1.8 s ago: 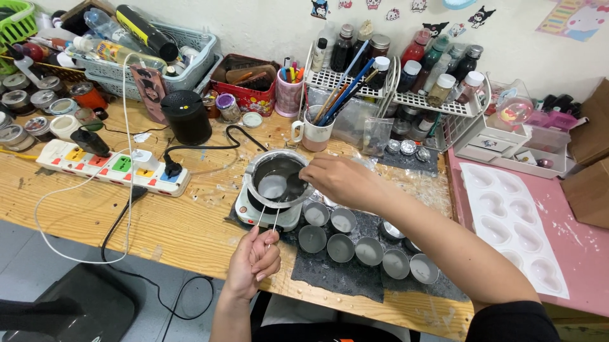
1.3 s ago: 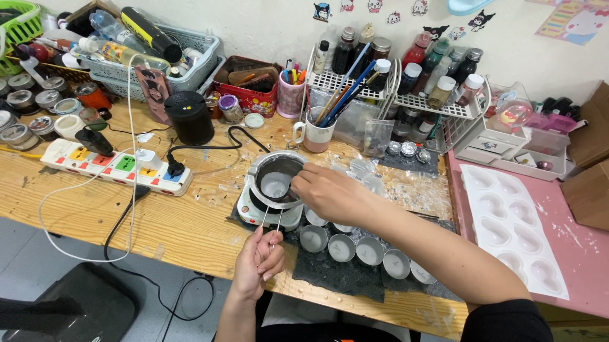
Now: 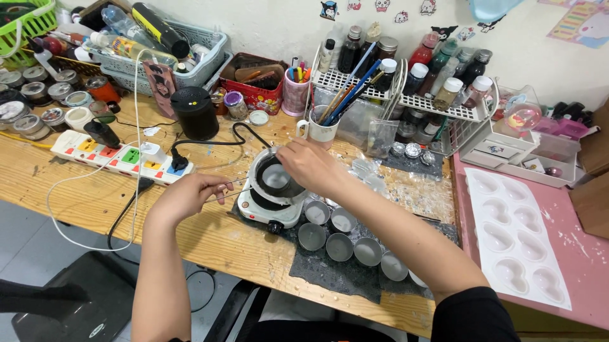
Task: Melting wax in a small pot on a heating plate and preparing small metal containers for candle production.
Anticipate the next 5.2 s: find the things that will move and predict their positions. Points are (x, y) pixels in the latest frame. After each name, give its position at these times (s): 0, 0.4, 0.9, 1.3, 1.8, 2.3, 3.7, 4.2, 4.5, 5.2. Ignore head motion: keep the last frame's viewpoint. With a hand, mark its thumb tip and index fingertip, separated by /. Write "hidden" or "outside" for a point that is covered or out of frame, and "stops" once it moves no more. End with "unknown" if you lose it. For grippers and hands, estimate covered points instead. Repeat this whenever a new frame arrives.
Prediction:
metal spoon: (292, 185) (268, 181) (271, 183) (290, 152) (301, 168) (298, 170) (293, 171) (294, 167) stops
small round metal cup: (275, 176) (286, 188) (290, 184) (273, 181) stops
left hand: (217, 189)/(228, 187) (224, 186)/(230, 185) (222, 188)/(232, 187) (214, 195)/(228, 190) (225, 202)/(228, 201) (224, 206)/(231, 200) stops
right hand: (281, 162)/(284, 157) (272, 178)/(267, 172) (280, 177)/(269, 174) (310, 163)/(298, 161) (316, 176)/(324, 151) (308, 208)/(308, 200) (299, 191)/(297, 179) (301, 195)/(306, 190) (301, 186)/(308, 182) (305, 154)/(306, 151)

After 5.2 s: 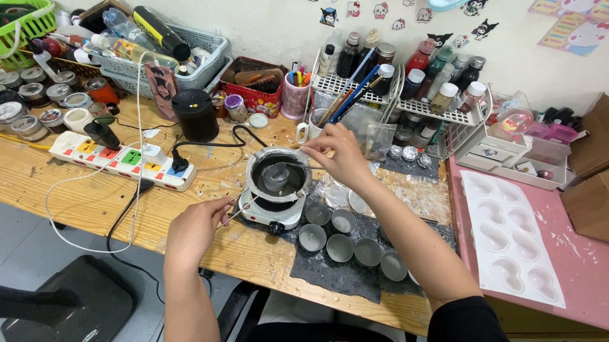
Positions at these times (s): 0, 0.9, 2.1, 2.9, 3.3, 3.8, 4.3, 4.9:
left hand: (225, 208)/(231, 202) (228, 208)/(234, 203) (228, 208)/(233, 203) (227, 208)/(233, 203) (227, 208)/(232, 200) (228, 208)/(232, 202) (220, 193)/(223, 190) (238, 205)/(235, 200)
right hand: (304, 155)/(305, 152) (298, 204)/(301, 190) (295, 184)/(291, 178) (296, 199)/(298, 194) (301, 193)/(295, 185) (297, 204)/(295, 197) (325, 176)/(330, 161) (307, 173)/(300, 166)

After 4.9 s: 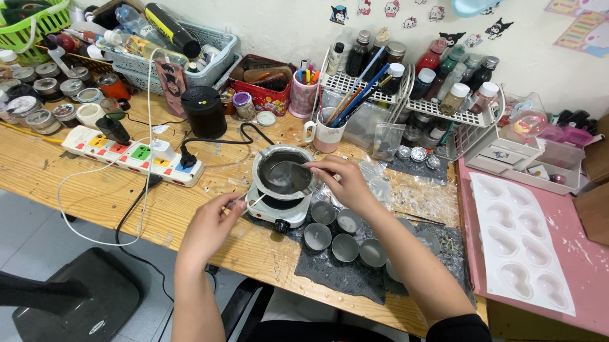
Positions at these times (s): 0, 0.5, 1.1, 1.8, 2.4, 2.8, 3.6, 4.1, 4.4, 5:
metal spoon: (301, 166) (298, 168) (330, 157) (329, 163) (312, 181) (335, 165) (335, 172) (326, 185) (314, 181) (340, 172)
left hand: (245, 203)/(242, 198) (285, 243)/(287, 228) (312, 222)/(330, 226) (314, 216)/(317, 229) (317, 218)/(320, 229) (316, 218)/(318, 230) (315, 216)/(316, 228) (315, 215)/(319, 226) (315, 217)/(319, 227) (313, 218)/(313, 230)
right hand: (314, 173)/(307, 165) (316, 184)/(310, 174) (357, 171)/(351, 166) (348, 182)/(346, 180) (332, 195)/(330, 191) (355, 182)/(352, 178) (353, 194)/(351, 189) (339, 206)/(337, 197) (333, 200)/(331, 194) (359, 179)/(365, 176)

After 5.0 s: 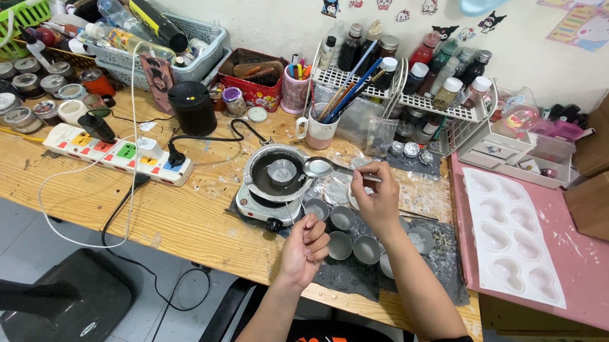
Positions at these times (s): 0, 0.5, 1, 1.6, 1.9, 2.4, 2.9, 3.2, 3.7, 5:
metal spoon: (334, 168) (334, 163) (323, 173) (332, 164) (324, 172) (336, 170) (328, 179) (326, 183) (325, 185) (323, 191)
left hand: (308, 215)/(307, 227) (306, 218)/(304, 230) (306, 217)/(306, 228) (306, 217)/(306, 228) (306, 216)/(305, 227) (306, 215)/(306, 227) (308, 215)/(308, 226) (309, 215)/(310, 226) (314, 213)/(316, 225) (315, 212)/(329, 206)
right hand: (354, 174)/(360, 172) (352, 182)/(348, 173) (341, 195)/(336, 186) (350, 188)/(346, 179) (342, 201)/(338, 190) (348, 198)/(346, 187) (340, 212)/(335, 198) (335, 219)/(332, 203) (332, 221)/(329, 205) (325, 225)/(326, 212)

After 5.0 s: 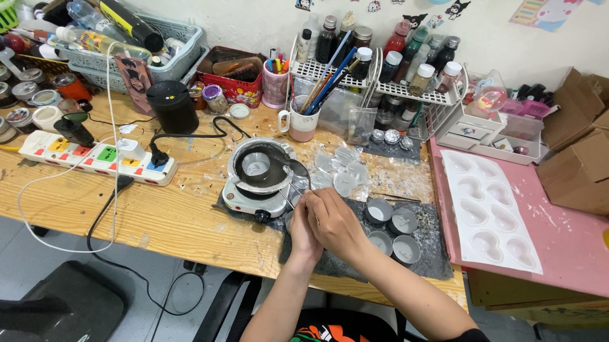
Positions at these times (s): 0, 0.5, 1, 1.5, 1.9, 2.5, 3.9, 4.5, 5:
metal spoon: (304, 176) (298, 180) (287, 182) (277, 182) (290, 154) (283, 166) (289, 160) (289, 155) (281, 152)
left hand: (300, 200)/(314, 193) (299, 199)/(315, 196) (303, 204)/(318, 203) (291, 197)/(319, 200) (297, 203)/(298, 213) (293, 204)/(295, 214) (260, 212)/(263, 219) (253, 208)/(262, 215) (243, 200)/(257, 212)
right hand: (309, 208)/(308, 195) (305, 213)/(303, 197) (294, 217)/(292, 200) (290, 199)/(289, 189) (310, 173)/(304, 163) (309, 184)/(300, 175) (315, 167)/(304, 161) (310, 159)/(300, 153) (309, 155)/(289, 149)

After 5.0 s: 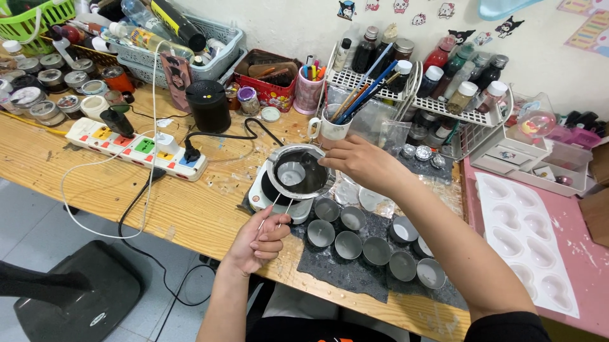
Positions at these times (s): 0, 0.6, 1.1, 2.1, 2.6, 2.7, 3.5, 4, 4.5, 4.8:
metal spoon: (313, 163) (334, 140) (363, 168) (352, 164) (343, 155) (338, 153) (317, 162) (325, 168) (325, 168) (319, 185)
left hand: (270, 207)/(283, 221) (260, 202)/(270, 208) (250, 202)/(262, 207) (248, 199)/(262, 202) (248, 200)/(262, 203) (248, 199)/(262, 202) (236, 185)/(238, 186) stops
right hand: (341, 169)/(322, 161) (355, 151)/(347, 142) (389, 145)/(385, 152) (373, 130)/(371, 142) (362, 119)/(360, 128) (356, 119)/(354, 127) (323, 157)/(321, 144) (334, 185)/(337, 173) (337, 166)/(340, 162) (328, 169)/(316, 159)

